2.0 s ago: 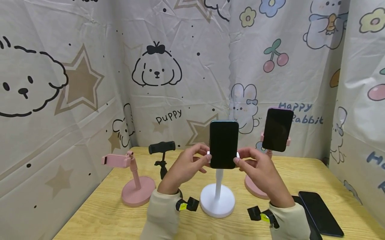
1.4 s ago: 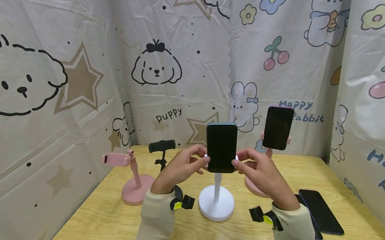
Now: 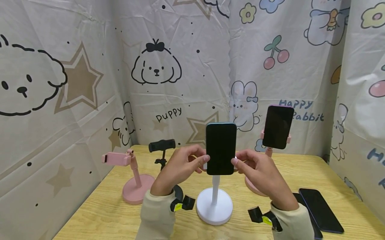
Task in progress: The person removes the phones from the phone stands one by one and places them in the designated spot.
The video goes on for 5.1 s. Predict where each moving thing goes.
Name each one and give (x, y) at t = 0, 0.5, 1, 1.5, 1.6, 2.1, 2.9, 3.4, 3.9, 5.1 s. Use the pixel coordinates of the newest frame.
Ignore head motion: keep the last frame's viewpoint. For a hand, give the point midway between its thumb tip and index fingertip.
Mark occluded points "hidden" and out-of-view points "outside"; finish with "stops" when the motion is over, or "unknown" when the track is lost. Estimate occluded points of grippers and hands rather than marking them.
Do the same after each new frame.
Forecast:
right hand: (227, 158) (227, 158) (228, 158) (228, 151) (228, 149) (224, 147) (224, 147) (224, 147) (226, 146) (228, 148)

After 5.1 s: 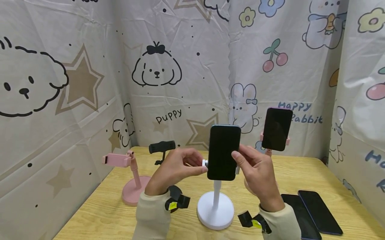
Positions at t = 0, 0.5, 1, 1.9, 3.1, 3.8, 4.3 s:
phone with light blue edge: (224, 153) (226, 153) (227, 153) (220, 155) (226, 154) (240, 148) (250, 146)
white phone stand: (217, 192) (217, 192) (217, 192) (217, 192) (217, 192) (216, 189) (209, 183)
left hand: (201, 165) (202, 165) (202, 165) (203, 165) (205, 163) (202, 162) (195, 155)
right hand: (227, 150) (232, 149) (232, 149) (225, 151) (231, 149) (246, 145) (255, 143)

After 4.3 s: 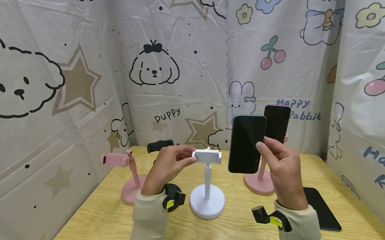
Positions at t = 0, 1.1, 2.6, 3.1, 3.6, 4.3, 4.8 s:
phone with light blue edge: (247, 144) (257, 146) (271, 204) (272, 212) (273, 215) (275, 220) (272, 219)
white phone stand: (208, 182) (199, 179) stops
left hand: (193, 154) (184, 152) stops
right hand: (252, 141) (262, 141) (270, 195) (272, 202) (273, 206) (268, 209) (263, 212)

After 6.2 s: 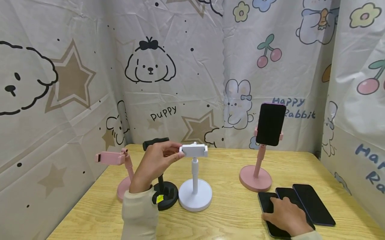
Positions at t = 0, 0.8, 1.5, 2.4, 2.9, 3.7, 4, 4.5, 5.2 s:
phone with light blue edge: (274, 214) (279, 213) (284, 212) stops
dark blue phone: (314, 205) (321, 204) (326, 204) stops
dark blue phone: (295, 209) (301, 208) (306, 207) stops
right hand: (259, 206) (267, 204) (270, 204) (262, 181) (270, 149) (275, 136) (274, 136) (270, 136) (267, 137)

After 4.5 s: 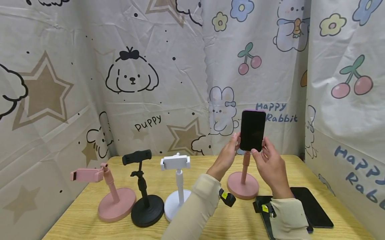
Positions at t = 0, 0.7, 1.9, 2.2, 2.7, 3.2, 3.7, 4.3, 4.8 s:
phone with purple edge: (253, 131) (249, 131) (234, 139) (232, 142) (228, 148) (225, 152) (224, 155) stops
pink phone stand: (245, 169) (243, 169) (228, 180) (226, 184) (223, 191) (219, 196) (218, 200) stops
left hand: (232, 132) (231, 132) (217, 142) (215, 147) (211, 155) (208, 158) (209, 164) (208, 167) (205, 165)
right hand: (253, 142) (249, 142) (239, 147) (238, 150) (235, 155) (233, 161) (231, 164) (230, 164) (224, 160)

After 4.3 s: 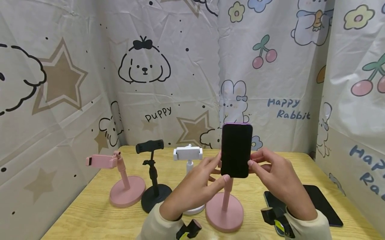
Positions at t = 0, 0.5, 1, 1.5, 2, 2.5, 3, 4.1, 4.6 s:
right hand: (243, 159) (237, 154) (234, 147) (237, 144) (235, 145) (236, 145) (236, 144) (240, 145) (241, 144)

